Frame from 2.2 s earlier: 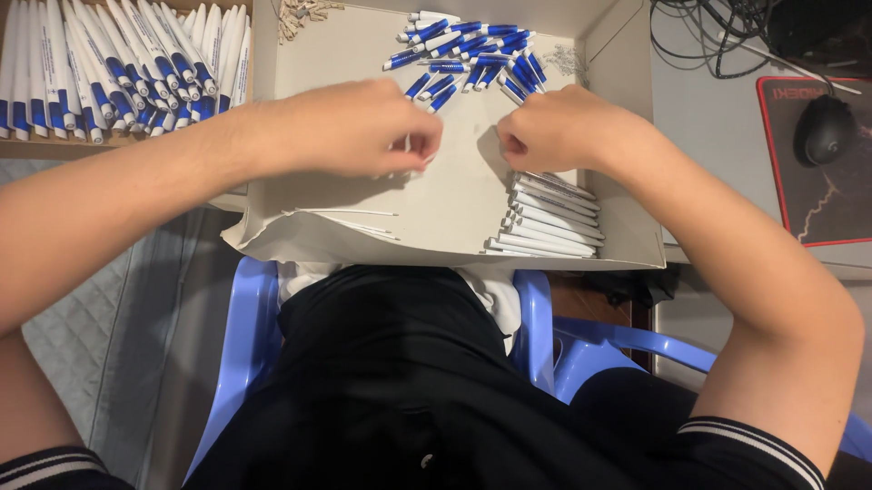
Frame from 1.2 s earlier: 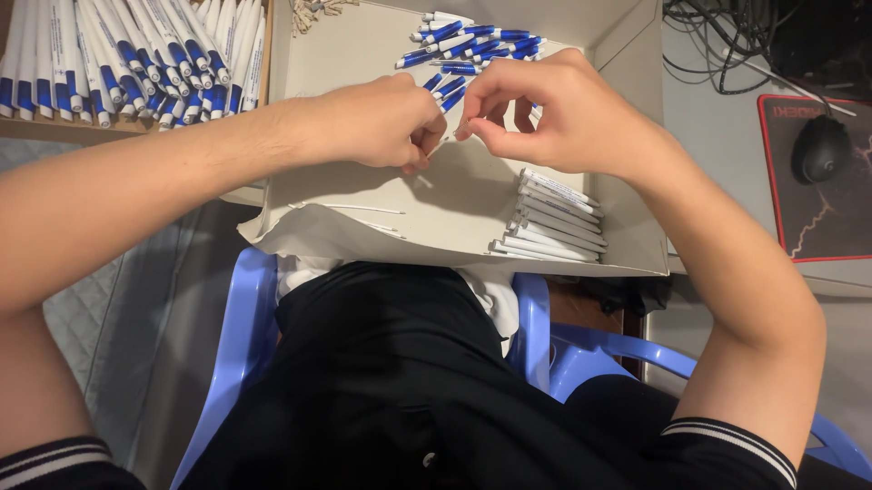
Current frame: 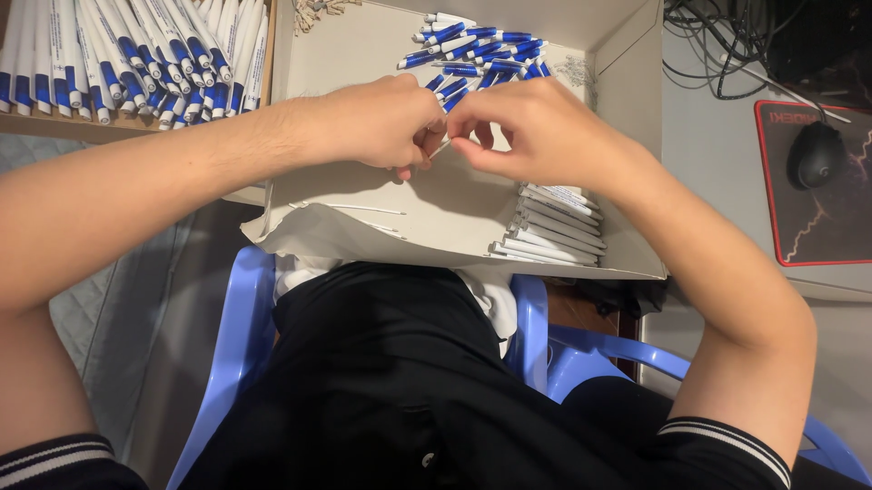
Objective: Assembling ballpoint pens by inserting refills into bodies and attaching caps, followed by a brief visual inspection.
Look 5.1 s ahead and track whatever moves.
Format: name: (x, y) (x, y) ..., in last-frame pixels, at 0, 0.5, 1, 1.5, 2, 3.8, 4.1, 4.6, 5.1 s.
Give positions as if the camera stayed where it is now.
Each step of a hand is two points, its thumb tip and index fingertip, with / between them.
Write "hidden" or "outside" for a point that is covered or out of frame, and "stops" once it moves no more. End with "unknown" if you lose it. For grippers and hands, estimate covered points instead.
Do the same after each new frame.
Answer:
white pen barrel: hidden hidden hidden hidden (519, 101) (492, 164) stops
thin white ink refill: (439, 150) (438, 150) (443, 144) (449, 142) (454, 88) hidden hidden hidden hidden
small metal spring: (450, 139) (448, 139) (453, 136) (460, 133) (482, 85) hidden hidden hidden hidden
left hand: (406, 145)/(413, 169) (404, 143)/(420, 167) (422, 158)/(414, 167) (426, 155)/(419, 167) (393, 84)/(383, 102) unknown
right hand: (464, 140)/(458, 145) (467, 133)/(465, 144) (508, 135)/(546, 152) (536, 162)/(546, 168) (516, 108)/(517, 98) (487, 176)/(487, 171) (486, 181)/(485, 182) stops

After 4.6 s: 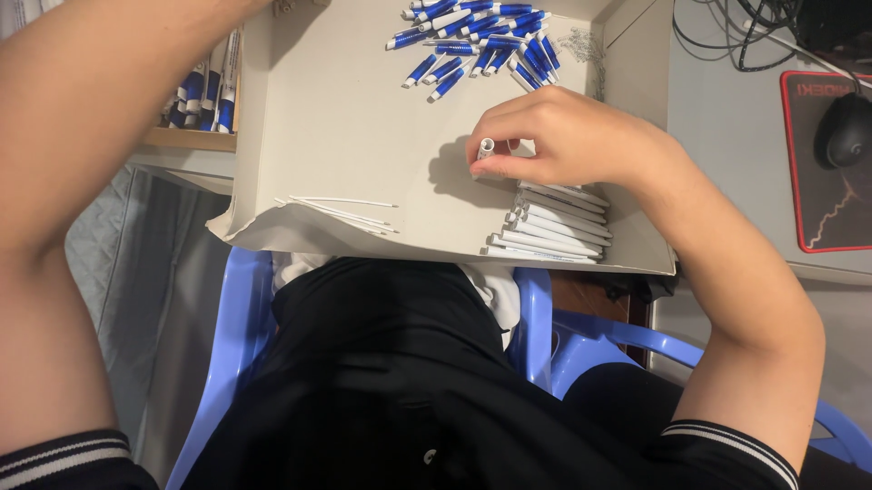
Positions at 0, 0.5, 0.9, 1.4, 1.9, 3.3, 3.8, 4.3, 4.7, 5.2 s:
white pen barrel: (484, 152) (482, 152) (482, 150) (480, 151) (479, 155) (482, 152) (492, 129) (495, 137) (518, 124) (531, 135)
blue and white pen cap: (420, 69) (420, 69) hidden hidden hidden (415, 63) (433, 73) (444, 101) (447, 111) (456, 130)
right hand: (474, 170)/(477, 168) (474, 172)/(478, 171) (476, 171)/(478, 163) (476, 172)/(476, 162) (477, 170)/(474, 160) (475, 166)/(475, 169) (479, 128)/(499, 148) (479, 138)/(512, 145) (491, 128)/(490, 133) (492, 144)/(492, 121)

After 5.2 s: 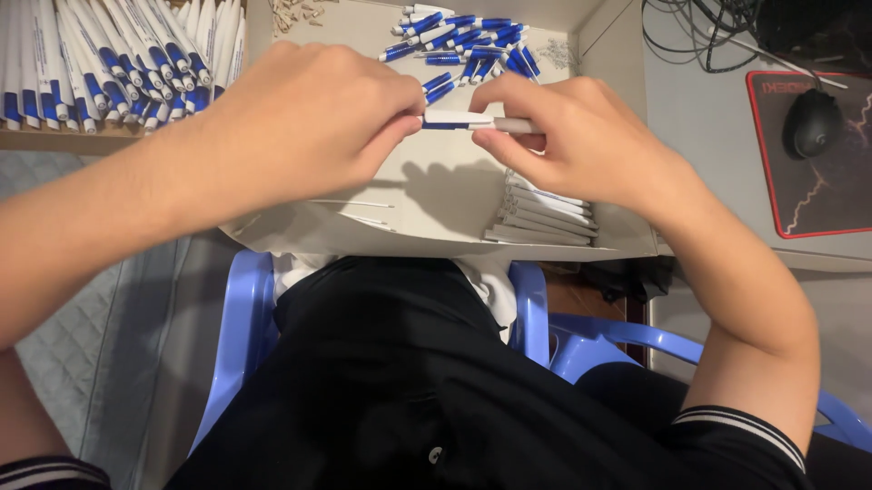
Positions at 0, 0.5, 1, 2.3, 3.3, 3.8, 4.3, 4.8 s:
white pen barrel: (518, 125) (503, 149) (483, 140) (472, 153) (472, 174) (469, 165) stops
blue and white pen cap: (448, 120) (445, 147) (414, 134) (408, 157) (409, 167) stops
left hand: (410, 115)/(383, 133) (449, 174)/(460, 135) (414, 139)/(409, 134) (432, 171)/(414, 152) (429, 188)/(413, 187) (434, 186)/(419, 165) (427, 179)/(413, 183) (429, 179)/(417, 176)
right hand: (482, 135)/(481, 115) (467, 163)/(478, 149) (539, 153)/(532, 143) (528, 156)/(515, 150) (520, 174)/(507, 168) (518, 167)/(505, 164) stops

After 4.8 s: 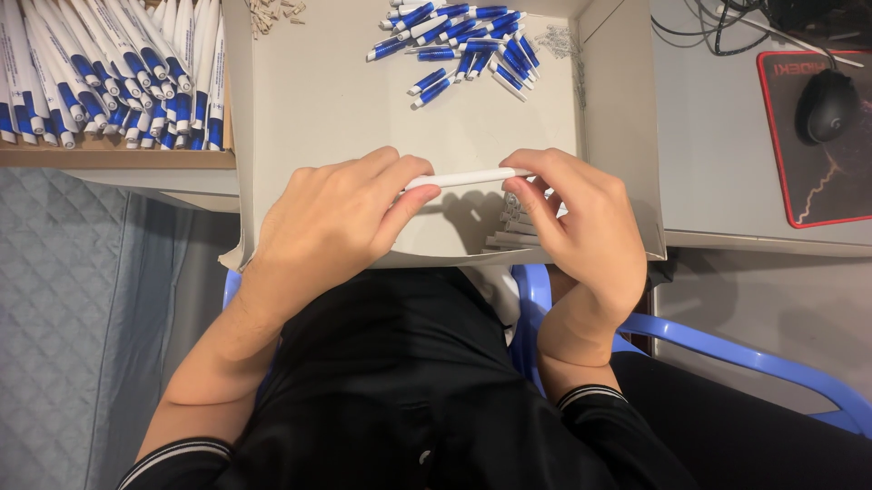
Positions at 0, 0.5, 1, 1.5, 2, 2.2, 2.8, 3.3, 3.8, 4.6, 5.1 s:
left hand: (426, 191)/(414, 186) (426, 191)/(420, 176) (422, 186)/(414, 190) (429, 197)/(422, 177) (426, 188)/(414, 194) (432, 199)/(424, 169) (422, 186)/(421, 172) (422, 184)/(429, 162) (422, 184)/(427, 167) (422, 186)/(425, 174) (422, 196)/(430, 174)

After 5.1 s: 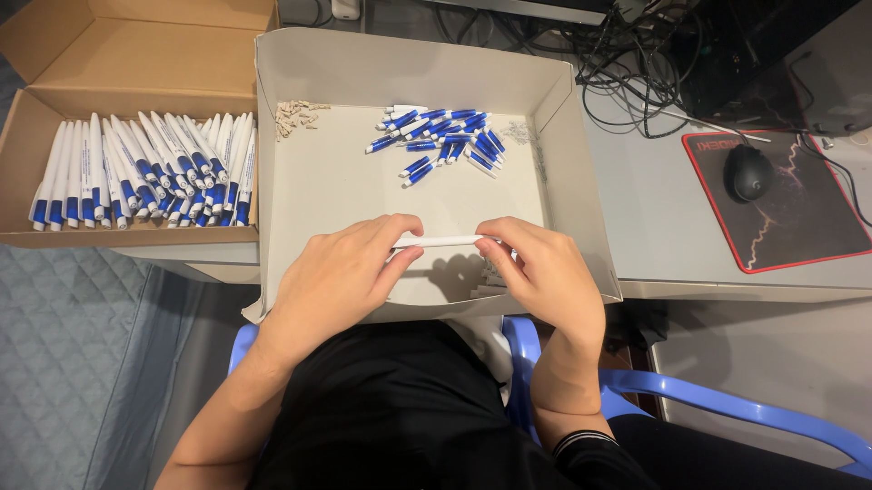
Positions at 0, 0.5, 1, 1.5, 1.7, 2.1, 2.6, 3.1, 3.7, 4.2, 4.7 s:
white pen barrel: (448, 241) (452, 238) (448, 242) (453, 239) (454, 239) (450, 244) (448, 246) (450, 238) (280, 99) (196, 139) (199, 140)
blue and white pen cap: (401, 242) (401, 243) (401, 243) hidden hidden hidden (402, 246) (399, 238) (192, 193) (216, 170) (218, 170)
left hand: (410, 253)/(416, 236) (411, 246)/(414, 239) (413, 255)/(417, 237) (412, 251)/(416, 238) (413, 248)/(416, 243) (414, 249)/(412, 247) (415, 249)/(412, 243) (411, 250)/(416, 230) (213, 178)/(227, 179) (203, 179)/(203, 166) (201, 183)/(182, 155)
right hand: (486, 241)/(472, 238) (482, 248)/(476, 229) (487, 243)/(472, 241) (481, 249)/(473, 237) (486, 247)/(472, 236) (486, 247)/(469, 244) (484, 243)/(476, 258) (484, 242)/(482, 257) (484, 247)/(480, 238) stops

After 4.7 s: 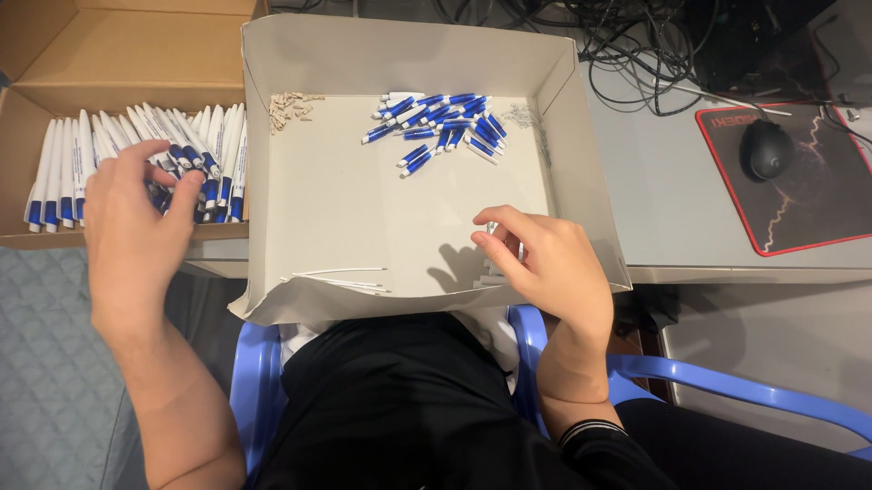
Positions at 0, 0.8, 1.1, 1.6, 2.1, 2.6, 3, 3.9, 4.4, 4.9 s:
thin white ink refill: (350, 269) (350, 269) (361, 269) (375, 268) (390, 268) (411, 224) stops
left hand: (192, 176)/(171, 148) (366, 288)/(367, 269) (355, 283)/(355, 276) (352, 275)/(349, 277) (376, 263)/(367, 264) (411, 228)/(413, 230) (410, 222)/(409, 226) (403, 217)/(399, 226) stops
right hand: (483, 236)/(479, 231) (505, 216)/(495, 220) (499, 221)/(492, 221) (497, 222)/(490, 223) (497, 222)/(492, 224) (496, 223)/(489, 224) (499, 234)/(487, 232) (537, 117)/(539, 122) (536, 119)/(524, 129) (544, 122)/(530, 127)

